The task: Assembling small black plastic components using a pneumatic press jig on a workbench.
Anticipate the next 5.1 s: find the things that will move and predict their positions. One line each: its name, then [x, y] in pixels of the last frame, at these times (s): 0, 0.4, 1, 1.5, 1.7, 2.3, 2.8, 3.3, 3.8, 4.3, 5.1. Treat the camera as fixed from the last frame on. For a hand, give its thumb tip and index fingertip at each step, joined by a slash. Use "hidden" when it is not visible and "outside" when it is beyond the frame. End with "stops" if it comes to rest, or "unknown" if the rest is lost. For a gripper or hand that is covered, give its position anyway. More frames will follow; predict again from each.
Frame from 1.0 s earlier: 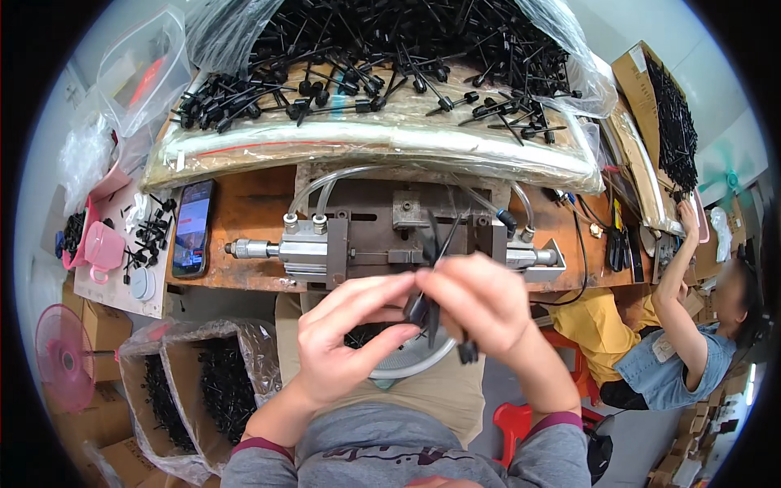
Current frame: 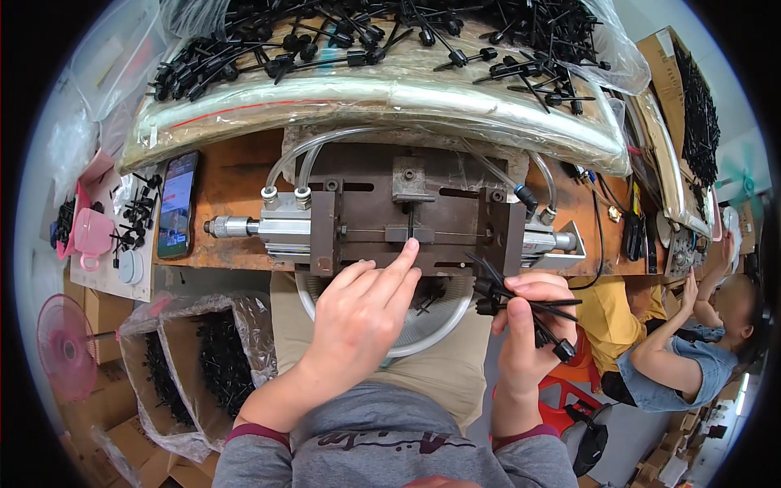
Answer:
bunch of black plastic stems: [519, 305] [501, 312] [486, 318] [490, 323] [488, 324] [484, 322] [484, 326] [502, 315] [521, 329] [492, 360] [500, 331]
black plastic stem with cap: [411, 224] [410, 225] [411, 264] hidden hidden hidden hidden hidden hidden hidden hidden
black plastic stem with cap: hidden hidden hidden [433, 340] [433, 339] [410, 230] [411, 224] [429, 273] hidden hidden hidden
black plastic stem with cap: hidden hidden hidden hidden hidden hidden hidden [444, 322] [409, 227] [411, 246] hidden
black plastic stem with cap: hidden hidden hidden hidden hidden hidden hidden hidden hidden [451, 311] [411, 226]
left hand: [402, 296]/[408, 275] [401, 296]/[407, 276] [415, 367]/[440, 345] [418, 391]/[427, 368] [415, 384]/[425, 366] [403, 304]/[407, 284] [407, 295]/[409, 275] [414, 343]/[421, 319] [410, 294]/[409, 275] [434, 340]/[433, 312] [405, 295]/[410, 273]
right hand: [509, 300]/[519, 290] [487, 301]/[489, 289] [463, 313]/[459, 308] [474, 310]/[467, 305] [471, 309]/[463, 307] [467, 314]/[475, 306] [453, 318]/[466, 315] [466, 309]/[472, 299] [500, 322]/[531, 304] [461, 342]/[470, 325] [475, 317]/[494, 310]

